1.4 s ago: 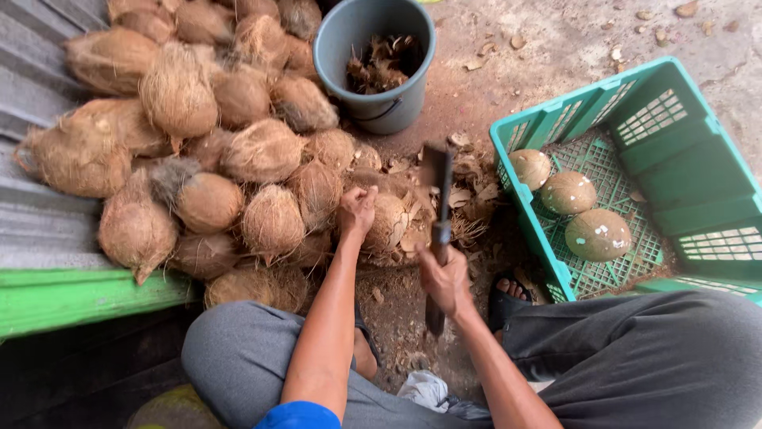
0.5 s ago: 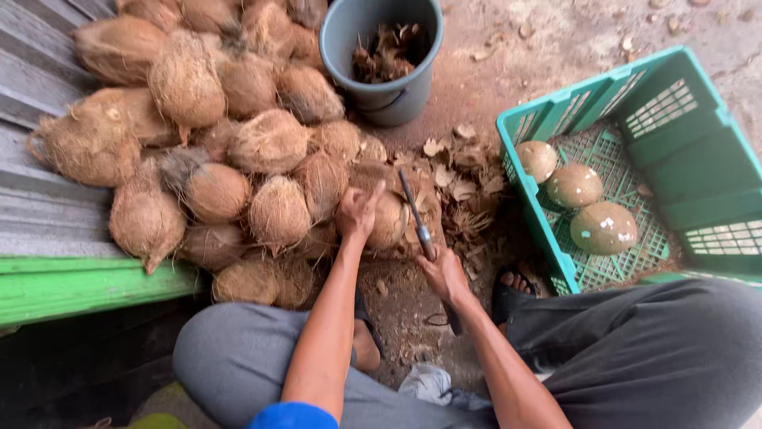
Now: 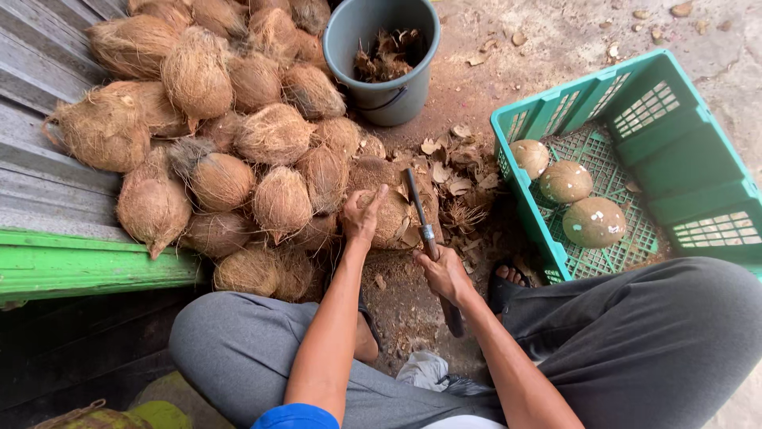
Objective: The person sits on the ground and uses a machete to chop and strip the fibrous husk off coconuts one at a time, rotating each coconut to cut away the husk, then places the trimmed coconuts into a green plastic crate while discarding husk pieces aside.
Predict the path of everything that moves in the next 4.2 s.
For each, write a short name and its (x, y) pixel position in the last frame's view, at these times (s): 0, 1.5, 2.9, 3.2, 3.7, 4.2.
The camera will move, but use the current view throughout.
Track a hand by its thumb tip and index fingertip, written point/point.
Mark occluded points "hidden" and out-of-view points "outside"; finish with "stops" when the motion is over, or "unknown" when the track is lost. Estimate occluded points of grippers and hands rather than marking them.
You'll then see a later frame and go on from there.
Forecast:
machete with dark handle: (429, 238) (431, 227) (429, 238) (447, 213) (433, 228) (436, 233)
right hand: (417, 253)/(430, 264) (416, 241)/(423, 250) (415, 249)/(430, 265) (429, 233)/(430, 246) (420, 239)/(425, 253) (423, 245)/(432, 260)

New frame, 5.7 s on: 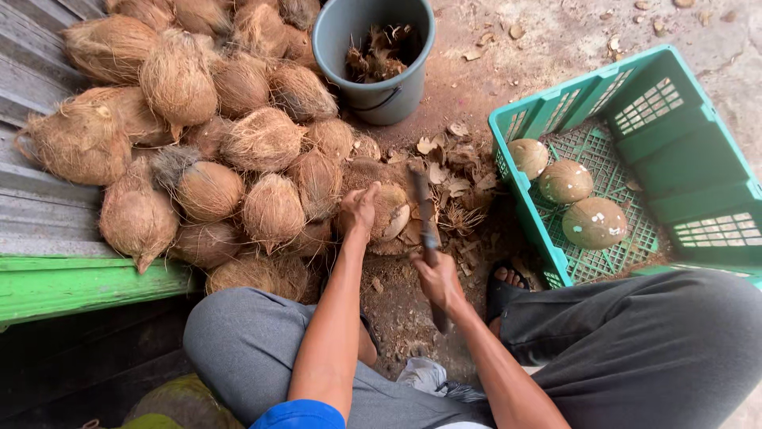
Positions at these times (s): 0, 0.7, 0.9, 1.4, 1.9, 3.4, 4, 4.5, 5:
machete with dark handle: (430, 242) (419, 238) (424, 240) (446, 217) (456, 220) (426, 244) (448, 215) (432, 235) (435, 240)
left hand: (374, 185)/(370, 201) (374, 187)/(368, 205) (375, 176)/(368, 202) (366, 188)/(363, 191) (369, 189)/(363, 194) (360, 189)/(356, 195) (373, 187)/(370, 200) stops

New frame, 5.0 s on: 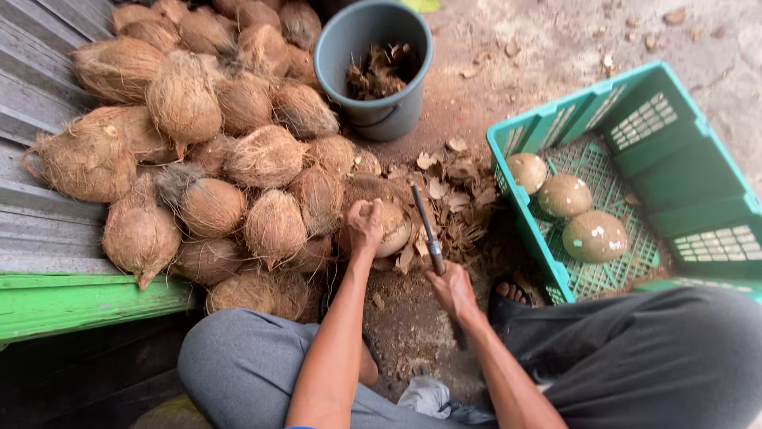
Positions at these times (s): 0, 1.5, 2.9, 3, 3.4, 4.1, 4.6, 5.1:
machete with dark handle: (436, 253) (432, 250) (429, 254) (423, 265) (424, 262) (432, 258) (427, 249) (425, 258)
left hand: (375, 197)/(372, 212) (371, 201)/(366, 211) (367, 209)/(360, 208) (371, 205)/(361, 200) (379, 214)/(362, 205) (376, 205)/(365, 208) (374, 204)/(365, 213) (364, 203)/(351, 208)
right hand: (424, 260)/(421, 266) (417, 259)/(424, 275) (415, 269)/(426, 284) (413, 279)/(428, 294) (411, 276)/(424, 290) (416, 269)/(427, 282) (418, 264)/(425, 280) (416, 277)/(429, 291)

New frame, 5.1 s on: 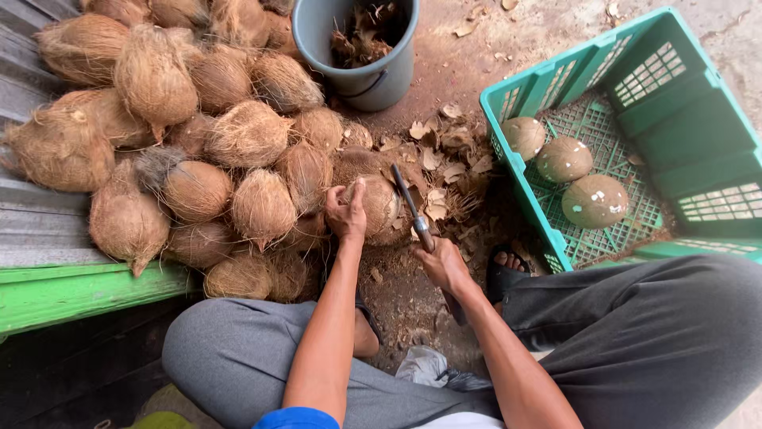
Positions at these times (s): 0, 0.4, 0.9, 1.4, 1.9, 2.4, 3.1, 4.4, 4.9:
machete with dark handle: (423, 231) (439, 221) (425, 228) (426, 223) (430, 212) (434, 213) (439, 214) (422, 221) (429, 216)
left hand: (359, 179)/(346, 184) (381, 191)/(339, 180) (373, 170)/(357, 173) (383, 172)/(366, 166) (372, 174)/(369, 177) (370, 172)/(366, 177) (384, 190)/(364, 174) (372, 170)/(363, 176) (373, 174)/(366, 181)
right hand: (414, 251)/(428, 264) (438, 239)/(449, 242) (415, 238)/(422, 254) (412, 237)/(424, 250) (414, 239)/(416, 244) (414, 233)/(418, 247) (423, 234)/(431, 239) (419, 244)/(422, 242) (421, 234)/(428, 243)

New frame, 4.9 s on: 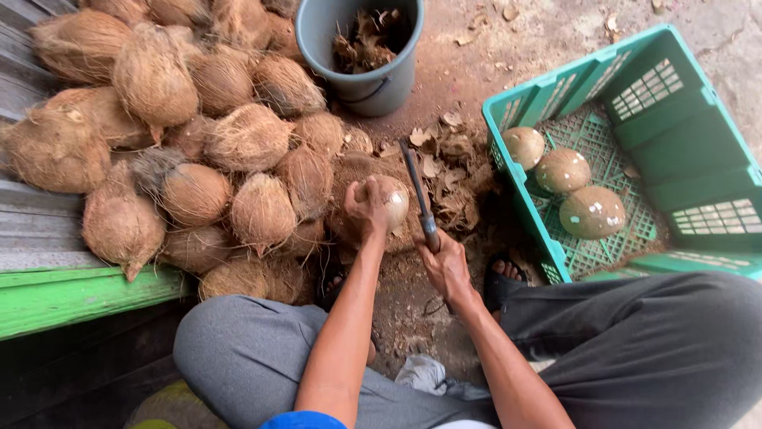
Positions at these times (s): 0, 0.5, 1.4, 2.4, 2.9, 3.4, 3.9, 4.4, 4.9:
machete with dark handle: (427, 223) (436, 217) (424, 236) (454, 202) (431, 226) (428, 229) (425, 231) (424, 233) (431, 222)
right hand: (419, 241)/(426, 250) (421, 241)/(424, 252) (411, 256)/(424, 268) (429, 234)/(438, 254) (420, 237)/(425, 253) (415, 242)/(420, 255) (413, 246)/(420, 259) (410, 246)/(418, 251) (418, 240)/(419, 248)

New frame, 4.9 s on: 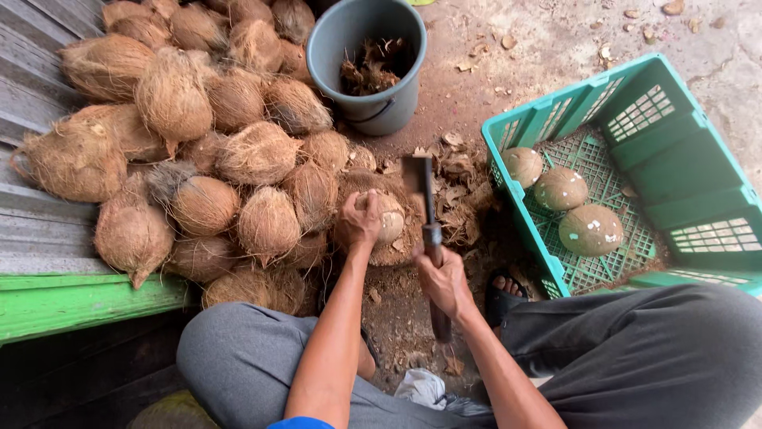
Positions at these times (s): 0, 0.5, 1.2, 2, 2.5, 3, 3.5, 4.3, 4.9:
machete with dark handle: (432, 237) (440, 227) (428, 245) (445, 232) (424, 253) (418, 258) (421, 257) (432, 236) (415, 255)
left hand: (372, 194)/(365, 203) (370, 194)/(365, 204) (369, 199)/(369, 203) (362, 196)/(364, 203) (361, 195)/(367, 211) (361, 191)/(364, 200) (354, 197)/(357, 203) (356, 195)/(357, 202) (362, 192)/(363, 203)
right hand: (419, 255)/(420, 263) (417, 252)/(424, 270) (414, 258)/(423, 272) (421, 256)/(427, 274) (410, 260)/(420, 277) (406, 269)/(414, 280) (406, 269)/(422, 284) (414, 256)/(427, 272) (399, 267)/(408, 280)

